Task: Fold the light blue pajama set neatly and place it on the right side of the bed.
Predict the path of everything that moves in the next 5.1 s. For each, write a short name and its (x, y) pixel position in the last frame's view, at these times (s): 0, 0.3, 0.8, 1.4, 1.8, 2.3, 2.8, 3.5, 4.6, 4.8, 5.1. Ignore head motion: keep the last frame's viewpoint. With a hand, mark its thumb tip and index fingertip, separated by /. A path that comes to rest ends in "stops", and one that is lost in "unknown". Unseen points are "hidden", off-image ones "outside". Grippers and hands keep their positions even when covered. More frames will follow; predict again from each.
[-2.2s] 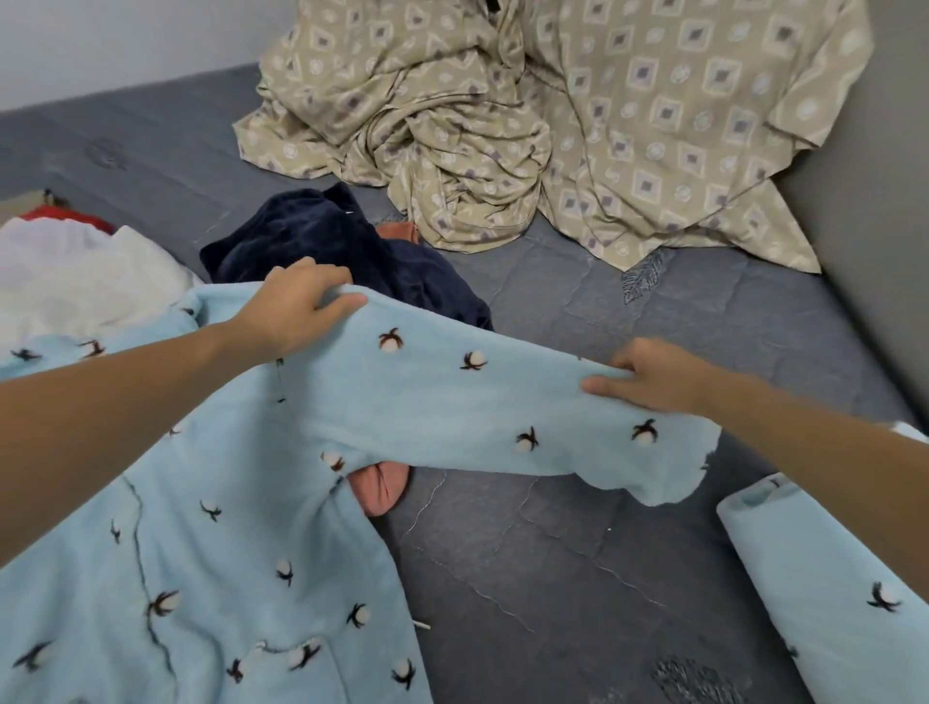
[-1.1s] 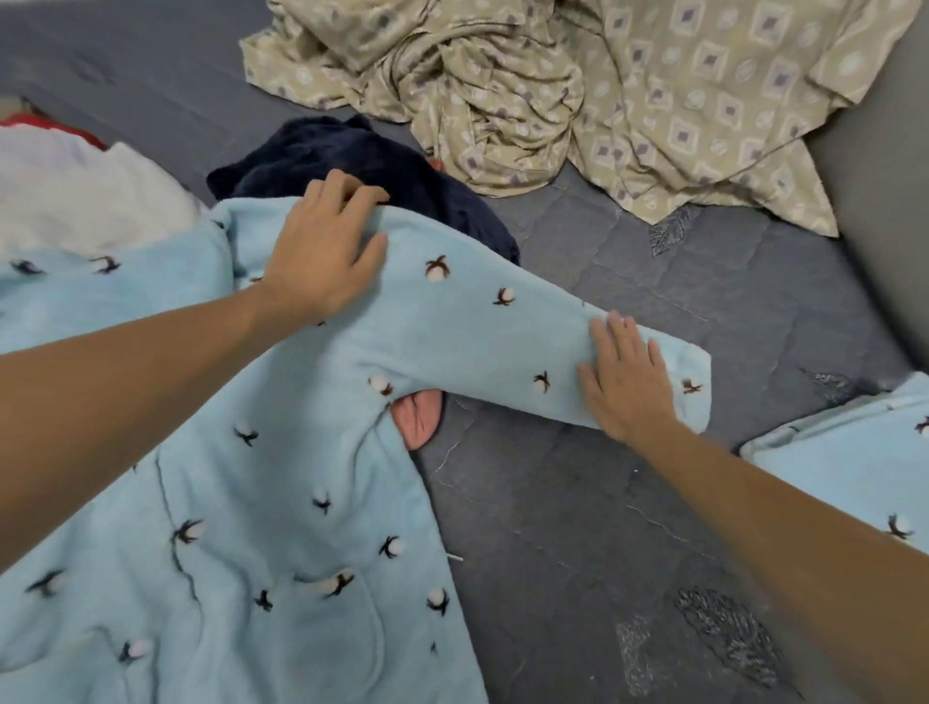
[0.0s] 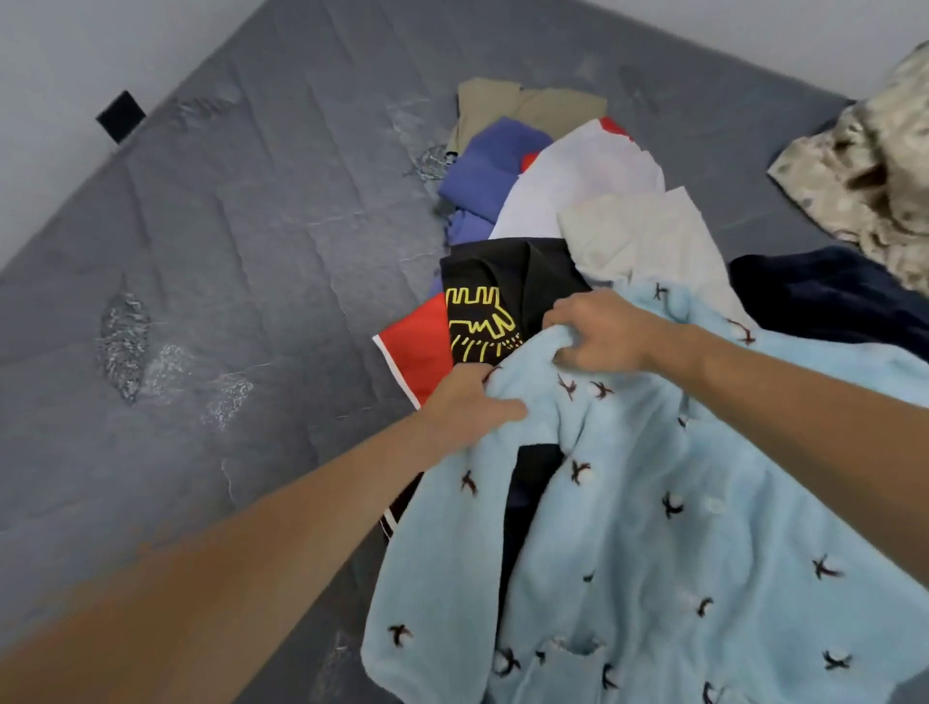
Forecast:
light blue pajama top: (697, 508) (695, 495) (661, 486) (705, 522) (778, 566) (822, 528) outside outside (672, 463) (639, 450) (612, 441)
left hand: (525, 409)/(504, 404) (458, 349)/(445, 340) (335, 326)/(309, 326) (544, 346)/(558, 313) outside outside outside outside (311, 302)/(298, 317) (260, 292)/(259, 300) (240, 314)/(223, 329)
right hand: (559, 359)/(560, 350) (547, 340)/(557, 323) (545, 264)/(547, 269) (625, 335)/(625, 314) outside outside outside outside (698, 317)/(711, 327) (624, 289)/(635, 288) (562, 285)/(587, 294)

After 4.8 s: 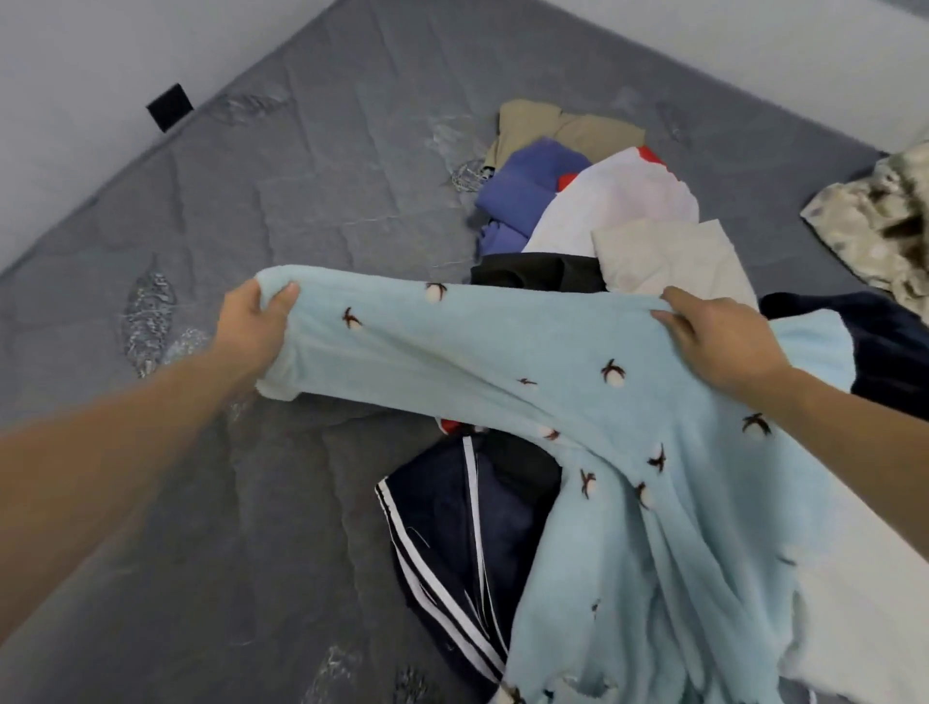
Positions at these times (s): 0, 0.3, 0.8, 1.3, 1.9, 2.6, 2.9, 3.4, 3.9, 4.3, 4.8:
light blue pajama top: (668, 479) (638, 467) (656, 504) (680, 533) (733, 647) (669, 633) (661, 606) (684, 609) (663, 510) (656, 495) (668, 521)
left hand: (292, 283)/(289, 291) (267, 303)/(249, 317) (505, 389)/(518, 356) outside/(565, 647) outside outside outside (485, 703)/(461, 628) (269, 333)/(265, 362) (328, 319)/(308, 301) (431, 396)/(464, 378)
right hand: (660, 312)/(670, 313) (594, 304)/(619, 316) (626, 379)/(618, 351) outside/(675, 655) outside outside outside outside/(599, 647) (407, 373)/(424, 318) (398, 316)/(409, 314) (521, 351)/(525, 286)

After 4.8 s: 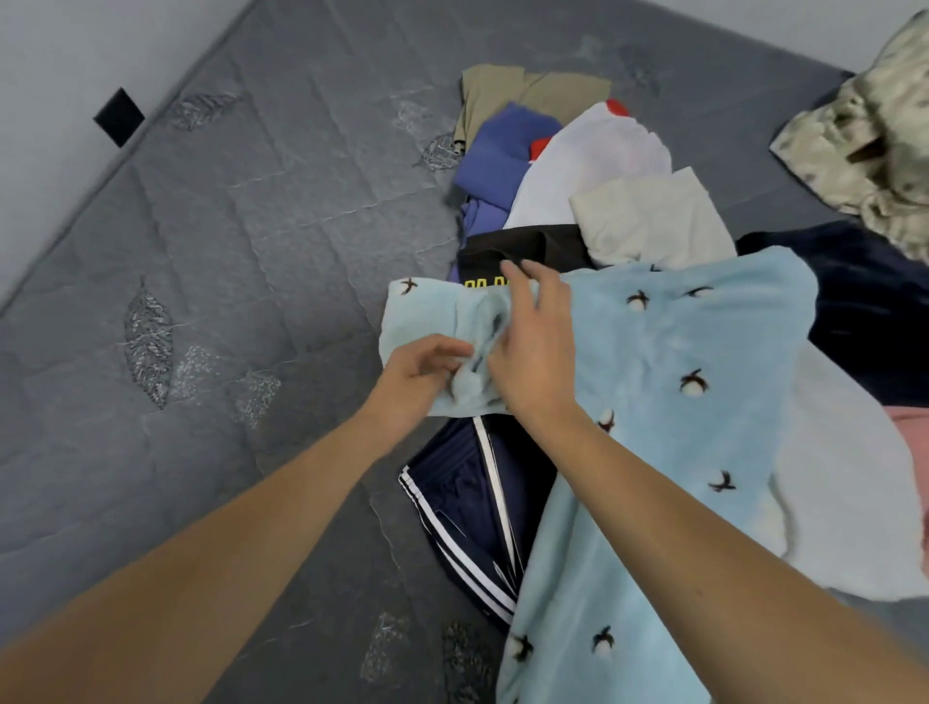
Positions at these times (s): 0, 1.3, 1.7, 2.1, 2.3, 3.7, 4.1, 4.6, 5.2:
light blue pajama top: (668, 464) (704, 521) (668, 511) (670, 548) (645, 531) (705, 596) (732, 607) (720, 551) (696, 518)
left hand: (437, 380)/(466, 359) (743, 385)/(722, 331) (702, 449)/(702, 368) (593, 585)/(560, 508) (557, 690)/(493, 640) outside outside (567, 665)/outside (551, 623)/(544, 623)
right hand: (516, 328)/(513, 265) (797, 345)/(809, 339) (741, 413)/(758, 359) (735, 594)/(770, 540) outside/(709, 673) outside outside outside/(746, 691) (729, 643)/(765, 651)

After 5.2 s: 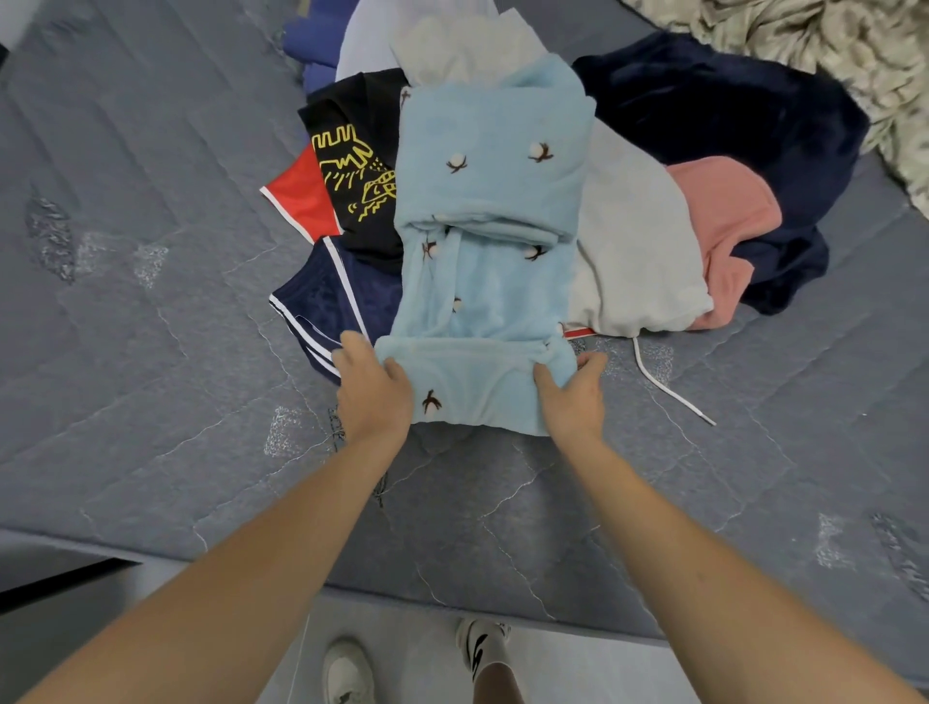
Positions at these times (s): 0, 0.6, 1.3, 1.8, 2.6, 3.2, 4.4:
light blue pajama top: (486, 261) (486, 248) (514, 193) (501, 138) (482, 169) (492, 151) (896, 496)
left hand: (383, 361)/(371, 357) (414, 412)/(456, 345) (428, 330)/(434, 265) (419, 48)/(395, 49) (456, 112)/(414, 89) (466, 93)/(445, 106) (894, 439)/(837, 411)
right hand: (540, 366)/(570, 368) (539, 360)/(547, 369) (586, 324)/(571, 279) (578, 63)/(604, 37) (495, 127)/(513, 94) (533, 83)/(553, 122) outside

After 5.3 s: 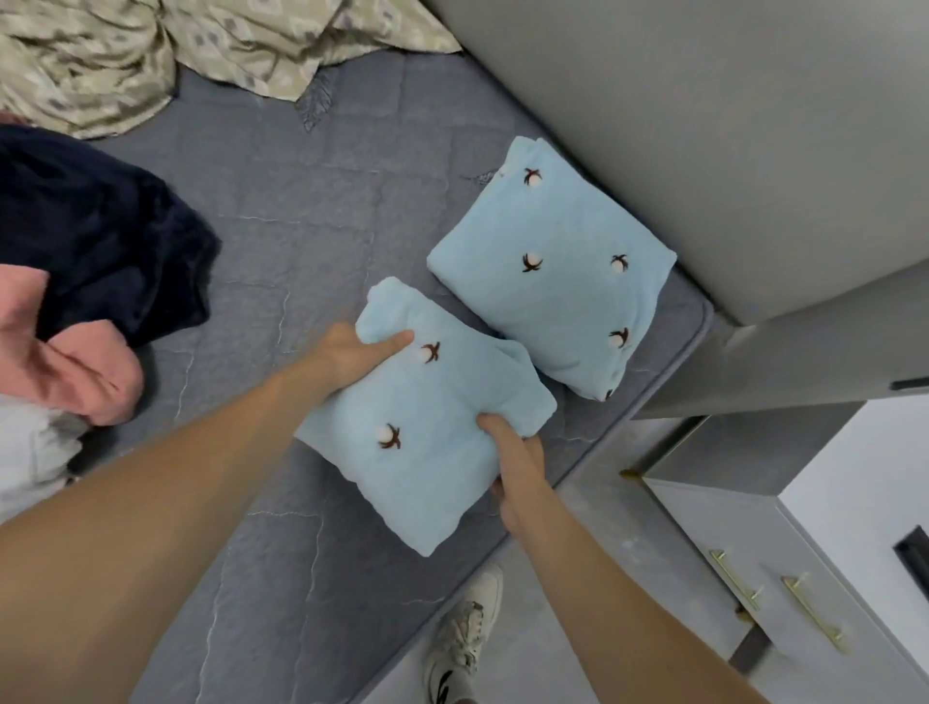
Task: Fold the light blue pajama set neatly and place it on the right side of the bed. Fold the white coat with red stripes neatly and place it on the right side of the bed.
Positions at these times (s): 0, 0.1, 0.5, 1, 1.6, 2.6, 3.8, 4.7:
light blue pajama top: (424, 414) (414, 413) (481, 282) (525, 261) (530, 271) (512, 308) (586, 233) (586, 233)
white coat with red stripes: (32, 453) (32, 453) (32, 453) (32, 453) (32, 453) (32, 453) (32, 453) outside
left hand: (417, 329)/(388, 344) (408, 335)/(392, 339) (518, 146)/(505, 149) (592, 124)/(556, 134) (630, 226)/(645, 164) (587, 253)/(596, 197) (131, 356)/(122, 288) outside
right hand: (473, 417)/(491, 404) (474, 428)/(494, 407) (617, 292)/(649, 264) (668, 243)/(736, 238) (646, 215)/(652, 202) (600, 257)/(609, 214) (211, 337)/(226, 263) outside

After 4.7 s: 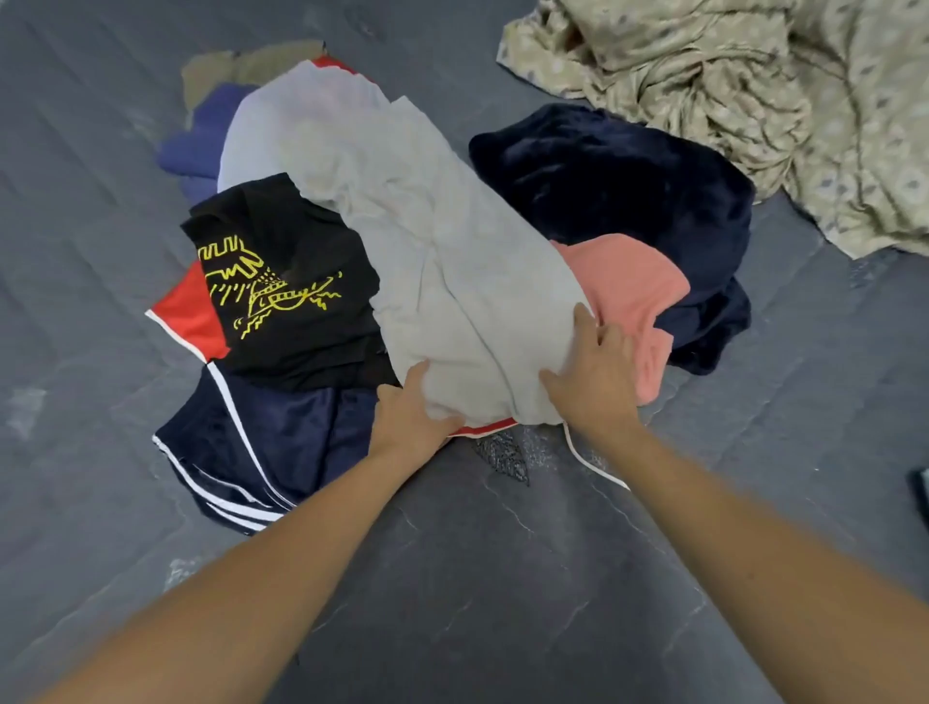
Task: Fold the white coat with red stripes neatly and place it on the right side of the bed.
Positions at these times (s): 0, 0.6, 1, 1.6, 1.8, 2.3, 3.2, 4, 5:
white coat with red stripes: (457, 276) (457, 299) (459, 414) (467, 443) (466, 428) (474, 435) (535, 471) (563, 473) hidden
left hand: (459, 416)/(428, 360) (377, 426)/(391, 415) (371, 583)/(392, 575) (427, 564)/(393, 538) (437, 637)/(403, 599) (417, 601)/(415, 592) (421, 427)/(424, 431) (580, 427)/(569, 422) unknown
right hand: (544, 375)/(581, 315) (564, 372)/(589, 342) (573, 508)/(575, 475) (570, 490)/(575, 448) (525, 622)/(522, 584) (544, 597)/(530, 582) (657, 451)/(645, 430) (593, 519)/(616, 472) unknown

